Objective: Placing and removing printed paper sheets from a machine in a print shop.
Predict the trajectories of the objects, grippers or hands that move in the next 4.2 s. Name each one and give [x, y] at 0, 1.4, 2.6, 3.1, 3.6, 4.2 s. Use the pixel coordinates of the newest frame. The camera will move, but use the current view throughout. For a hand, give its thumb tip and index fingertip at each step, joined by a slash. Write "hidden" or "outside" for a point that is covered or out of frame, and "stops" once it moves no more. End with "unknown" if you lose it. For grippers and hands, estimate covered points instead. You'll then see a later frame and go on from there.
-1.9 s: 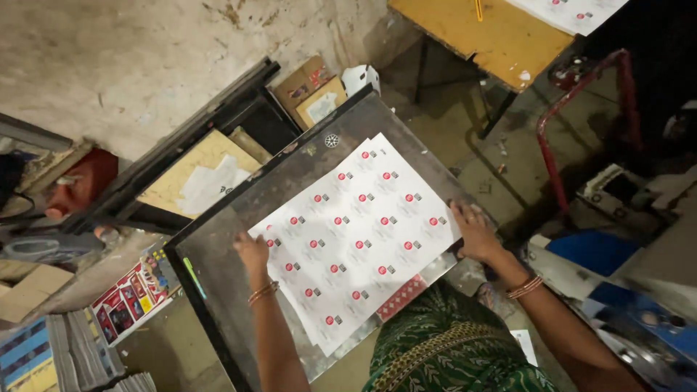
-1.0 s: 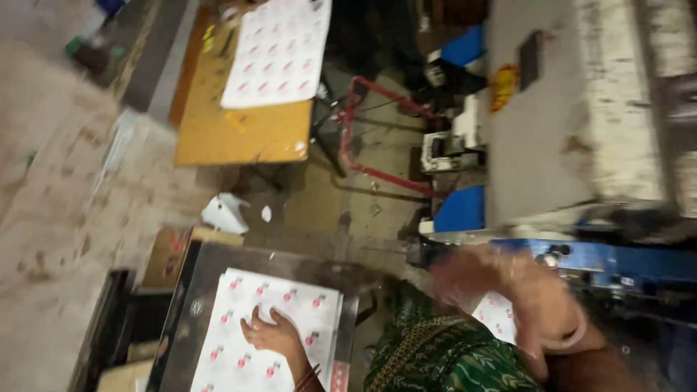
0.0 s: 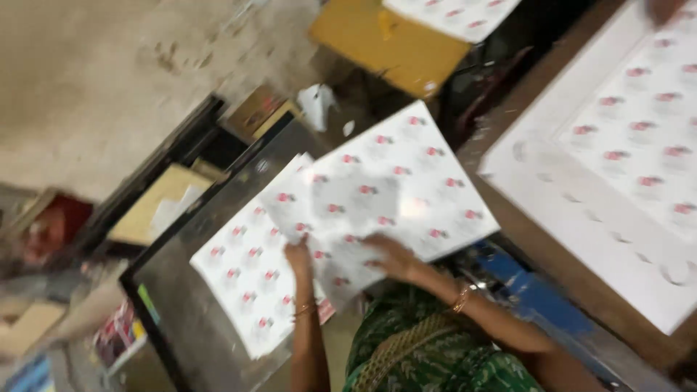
white sheet with red logos: [376, 201] [299, 228] hidden hidden hidden hidden
white sheet with red logos: [648, 131] hidden [323, 240] [320, 253] [313, 234] [313, 234]
white sheet with red logos: hidden hidden [647, 164] hidden hidden outside
left hand: [308, 234]/[303, 233] [362, 215]/[357, 200] [261, 273]/[258, 270] [232, 260]/[218, 257] [257, 243]/[243, 238] [392, 204]/[387, 191]
right hand: [368, 261]/[361, 242] [492, 244]/[493, 237] [394, 255]/[389, 241] [412, 262]/[408, 221] [417, 259]/[418, 237] outside

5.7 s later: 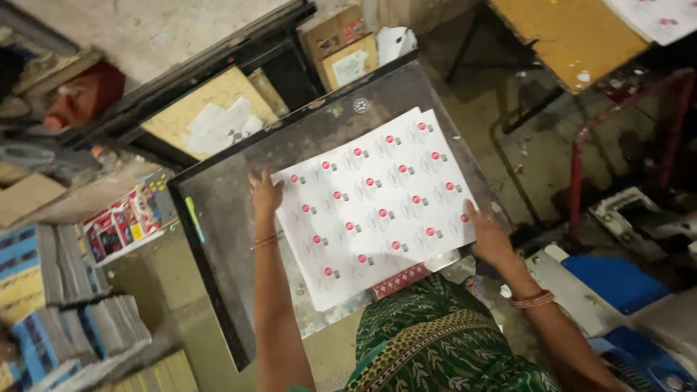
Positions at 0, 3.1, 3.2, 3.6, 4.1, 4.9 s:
white sheet with red logos: hidden hidden hidden outside [547, 207] [392, 205]
right hand: [477, 247]/[473, 201] outside outside outside [518, 242]/[518, 227] [494, 230]/[497, 192]

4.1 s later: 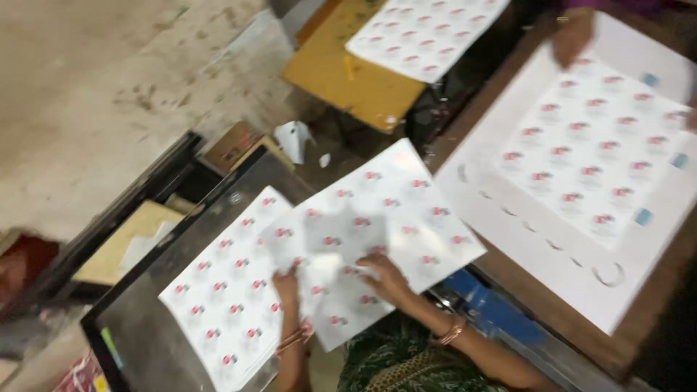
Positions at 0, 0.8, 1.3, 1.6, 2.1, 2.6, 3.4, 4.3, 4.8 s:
white sheet with red logos: [370, 240] [265, 286] [269, 255] [269, 255] [269, 255] hidden hidden hidden hidden
white sheet with red logos: [594, 147] hidden hidden hidden [601, 165] [293, 263] [263, 285] [331, 238] [331, 238]
white sheet with red logos: hidden hidden hidden hidden hidden [595, 143] hidden outside [430, 179]
left hand: [292, 270]/[289, 262] [198, 289]/[187, 290] [251, 261]/[238, 254] [326, 238]/[321, 225] [383, 242]/[378, 229] [240, 290]/[238, 286] [194, 288]/[190, 286] [344, 228]/[340, 216] [360, 234]/[350, 226]
right hand: [358, 279]/[353, 266] [362, 270]/[350, 238] [379, 277]/[379, 262] [518, 247]/[518, 244] [490, 203]/[523, 192] [353, 263]/[351, 253] [358, 275]/[362, 249] outside [383, 242]/[379, 234]

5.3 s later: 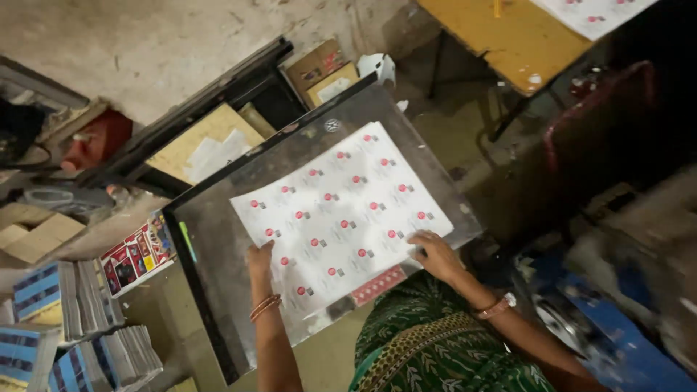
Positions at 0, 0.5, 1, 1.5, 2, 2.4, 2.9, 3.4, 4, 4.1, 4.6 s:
white sheet with red logos: [340, 216] [353, 218] [357, 194] [357, 194] [357, 194] hidden hidden hidden hidden hidden hidden
white sheet with red logos: hidden hidden hidden outside [562, 198] [367, 218] [360, 230] [354, 206] stops
white sheet with red logos: hidden hidden hidden hidden outside hidden hidden hidden outside outside [431, 206]
left hand: [270, 238]/[265, 236] [261, 198]/[259, 198] [357, 194]/[349, 182] [444, 190]/[442, 178] [444, 180]/[443, 182] [286, 220]/[283, 218] [267, 210]/[264, 205] [361, 204]/[354, 192] [447, 214]/[446, 202] [474, 223]/[473, 210] [358, 205]/[349, 200]
right hand: [413, 254]/[409, 241] [438, 242]/[448, 212] [513, 257]/[517, 252] outside [500, 244]/[504, 222] [436, 261]/[435, 237] [451, 252]/[463, 221] outside outside outside [491, 255]/[492, 240]

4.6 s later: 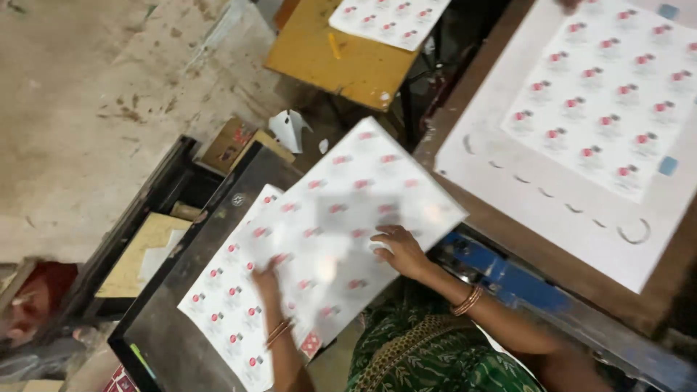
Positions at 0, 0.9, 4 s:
white sheet with red logos: [346, 229] [295, 280] hidden
left hand: [274, 260]/[267, 259] [208, 300]/[204, 306] [282, 201]/[267, 202]
right hand: [373, 253]/[370, 240] [363, 269]/[364, 237] outside

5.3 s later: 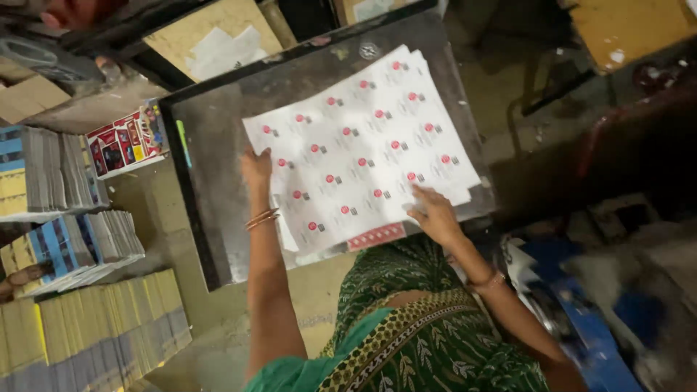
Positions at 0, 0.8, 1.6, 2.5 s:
white sheet with red logos: [357, 152] [381, 147] [381, 147] hidden
white sheet with red logos: hidden hidden outside [363, 171]
left hand: [268, 150]/[254, 151] [333, 119]/[324, 105] [540, 196]/[540, 177] [274, 165]/[265, 163]
right hand: [408, 212]/[413, 185] [489, 223]/[505, 205] outside [428, 228]/[434, 193]

